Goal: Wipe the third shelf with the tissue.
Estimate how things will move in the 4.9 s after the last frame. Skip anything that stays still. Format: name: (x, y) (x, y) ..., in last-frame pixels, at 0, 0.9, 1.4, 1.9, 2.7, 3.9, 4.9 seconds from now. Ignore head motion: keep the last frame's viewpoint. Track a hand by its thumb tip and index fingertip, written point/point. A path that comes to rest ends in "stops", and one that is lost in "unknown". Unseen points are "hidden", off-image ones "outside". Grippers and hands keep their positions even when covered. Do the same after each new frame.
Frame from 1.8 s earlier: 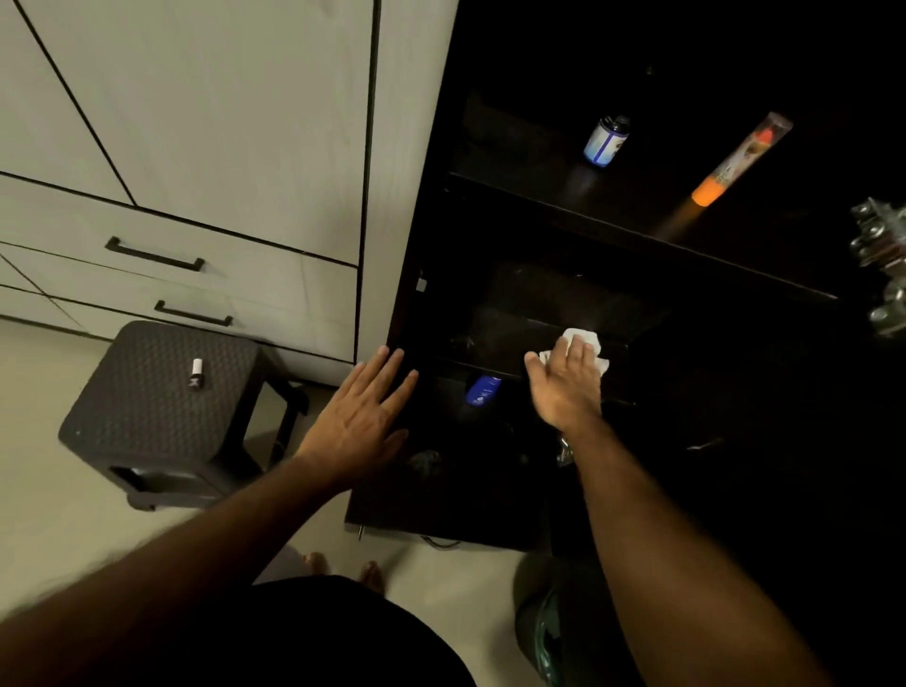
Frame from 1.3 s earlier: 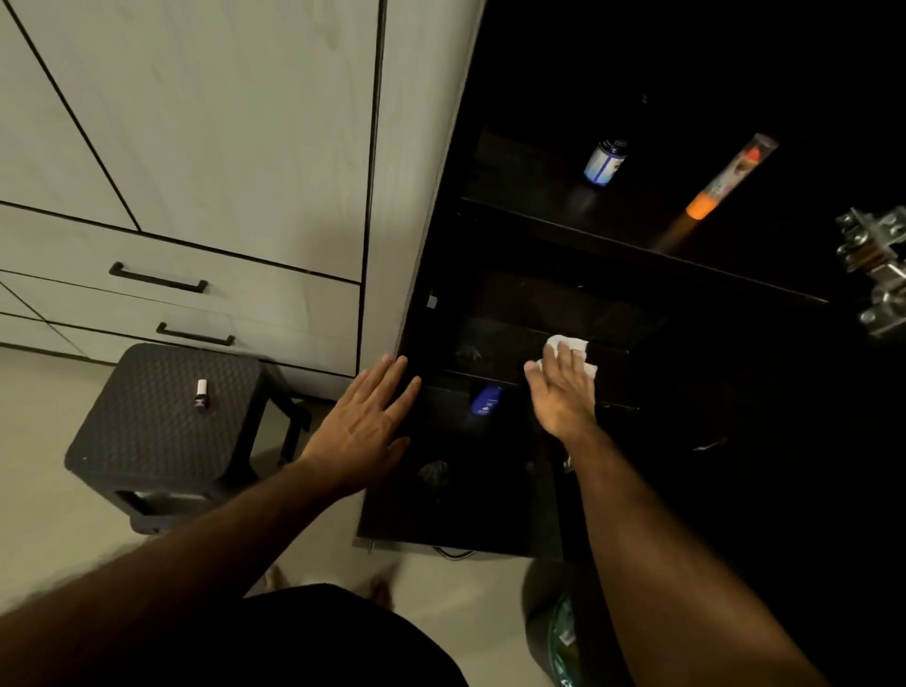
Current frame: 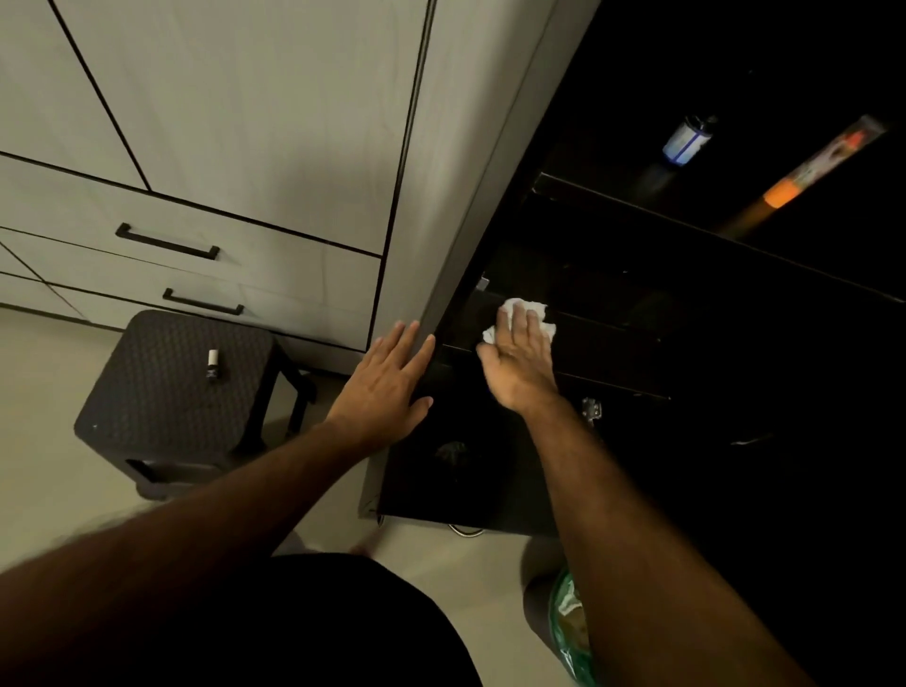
white tissue: (521, 317) (532, 321) (505, 306) (492, 301) (466, 334) (473, 320) (631, 366)
left hand: (433, 393)/(431, 327) (409, 372)/(411, 307) (391, 356)/(393, 292) (395, 368)/(395, 301) (407, 378)/(401, 312) (406, 397)/(408, 331) (525, 434)/(521, 371)
right hand: (484, 343)/(506, 306) (483, 376)/(523, 306) (445, 375)/(474, 298) (450, 366)/(457, 300) (447, 376)/(459, 308) (467, 359)/(459, 313) (637, 389)/(623, 347)

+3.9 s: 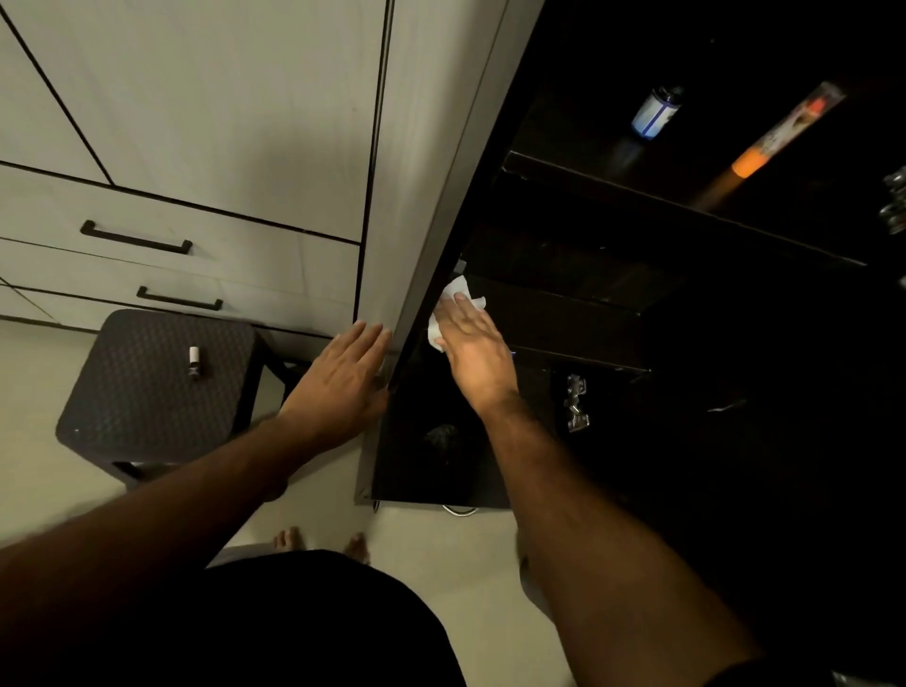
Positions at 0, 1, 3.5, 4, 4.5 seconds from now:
white tissue: (453, 305) (611, 342) hidden (628, 294) (619, 287)
left hand: (390, 385)/(387, 319) (509, 414)/(502, 352) (478, 375)/(499, 326) (480, 377)/(495, 328) (514, 373)/(524, 313)
right hand: (449, 344)/(439, 299) (617, 365)/(603, 324) unknown

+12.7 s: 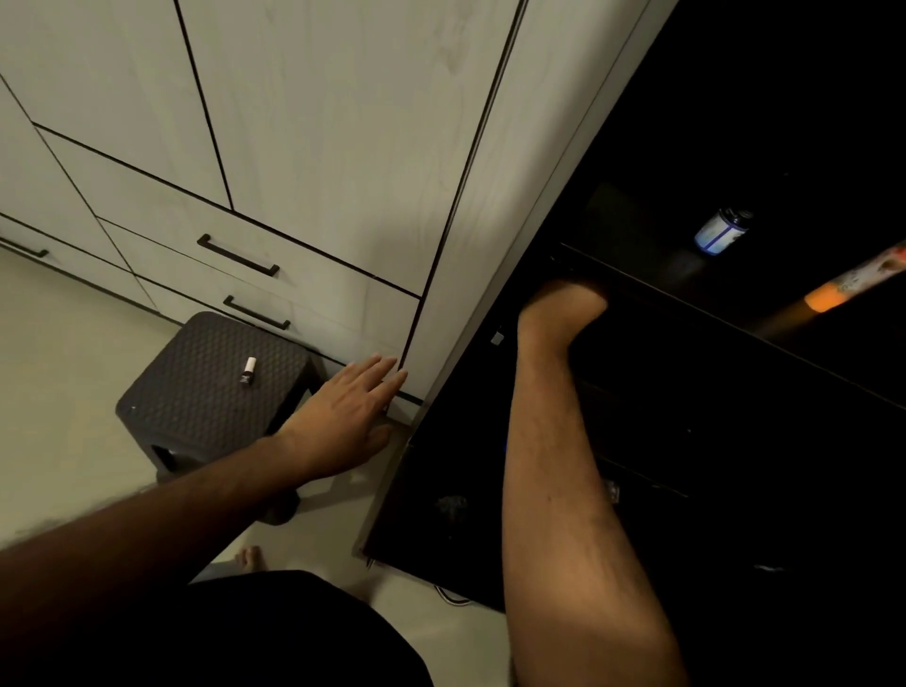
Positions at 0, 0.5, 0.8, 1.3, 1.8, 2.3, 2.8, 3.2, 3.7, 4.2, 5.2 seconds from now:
white tissue: hidden hidden hidden hidden (481, 339) (484, 366) (502, 349) (508, 346) (554, 320) (526, 296) (482, 370)
left hand: (396, 425)/(407, 359) (400, 416)/(410, 355) (404, 416)/(413, 355) (415, 428)/(432, 363) (418, 419)/(438, 355) (416, 432)/(437, 368) (412, 454)/(427, 386) (430, 460)/(438, 390) (430, 457)/(438, 386) (433, 471)/(443, 398) (415, 491)/(422, 417)

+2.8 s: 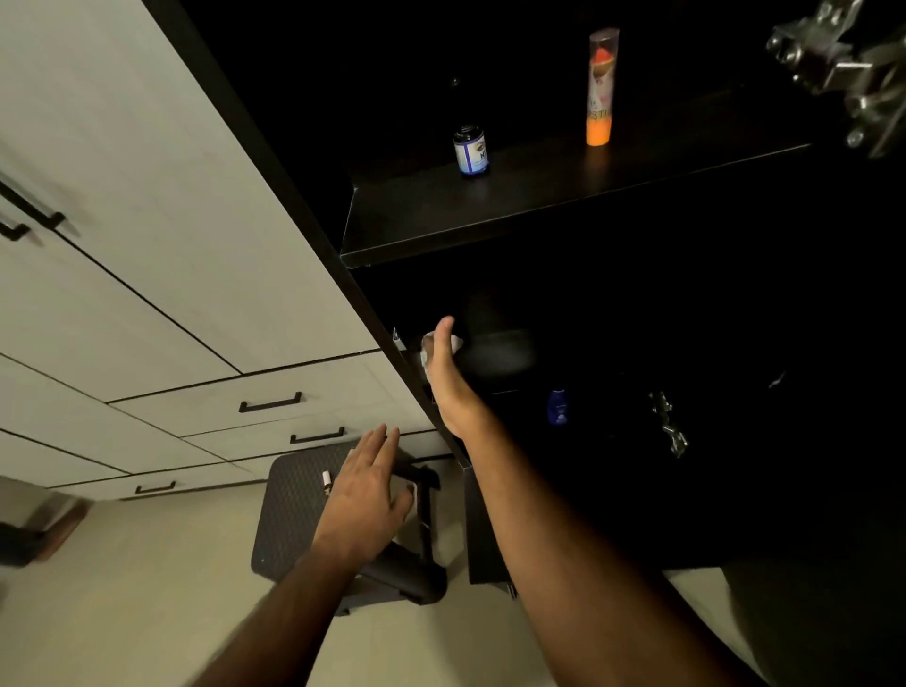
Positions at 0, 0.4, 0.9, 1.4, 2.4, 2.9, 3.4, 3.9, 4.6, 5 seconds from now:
white tissue: (433, 348) (441, 338) (430, 298) (365, 303) (447, 377) (503, 384) (615, 377) (589, 402) (549, 442) (482, 490)
left hand: (412, 475)/(392, 415) (429, 472)/(402, 412) (426, 469)/(399, 409) (430, 479)/(403, 417) (429, 504)/(401, 442) (464, 497)/(437, 435) (532, 472)/(511, 407) (499, 448)/(481, 389) (464, 489)/(449, 424) (427, 504)/(412, 449)
right hand: (442, 319)/(429, 329) (441, 310)/(425, 325) (427, 288)/(391, 291) (350, 340)/(347, 272) (424, 412)/(432, 360) (513, 399)/(492, 370) (628, 368)/(621, 363) (679, 356)/(663, 355) (594, 427)/(574, 418) (524, 466)/(506, 454)

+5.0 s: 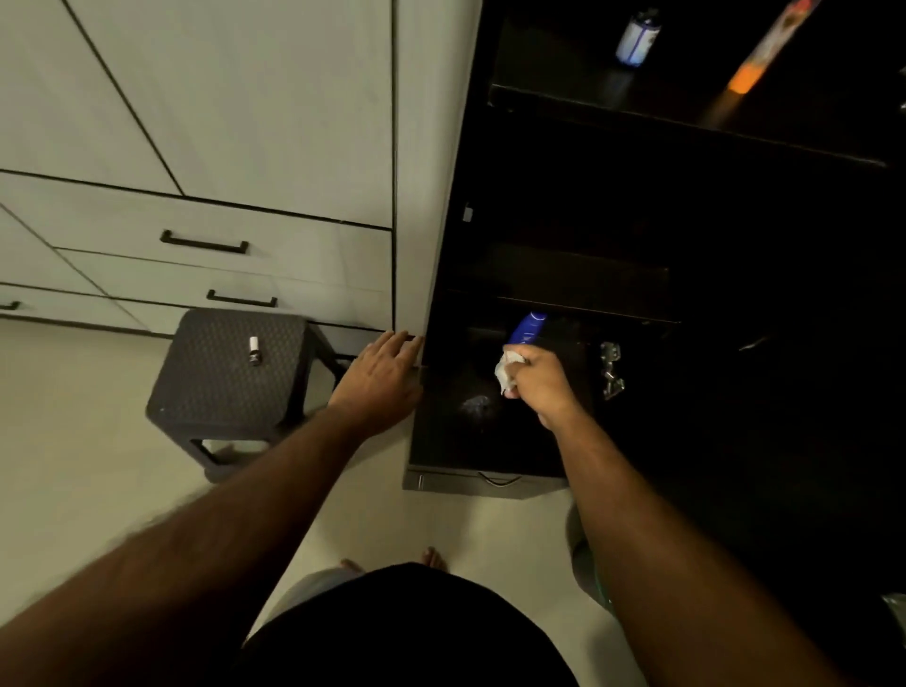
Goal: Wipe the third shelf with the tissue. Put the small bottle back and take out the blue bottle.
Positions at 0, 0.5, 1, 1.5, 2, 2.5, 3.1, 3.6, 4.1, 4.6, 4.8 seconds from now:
white tissue: (508, 370) (413, 357) (282, 351) (215, 386) (218, 380) (214, 386) stops
small dark bottle with white cap: (255, 350) (255, 350) (255, 350) (255, 350) (255, 350) (255, 350) (255, 353) (247, 328) (281, 318) (477, 335) (520, 309)
left hand: (423, 378)/(417, 325) (347, 390)/(331, 339) (195, 376)/(184, 335) (143, 402)/(137, 368) (180, 397)/(172, 369) (188, 384)/(184, 363) (243, 358)/(249, 359) (236, 338)/(238, 332) (270, 335)/(270, 326) (463, 355)/(465, 337) (505, 325)/(508, 310)
right hand: (510, 369)/(496, 355) (406, 362)/(415, 347) (283, 356)/(280, 343) (213, 385)/(214, 378) (219, 377)/(223, 373) (213, 375)/(219, 367) (258, 357)/(258, 357) (252, 336)/(249, 329) (289, 336)/(282, 327) (486, 355)/(481, 340) (530, 328)/(529, 315)

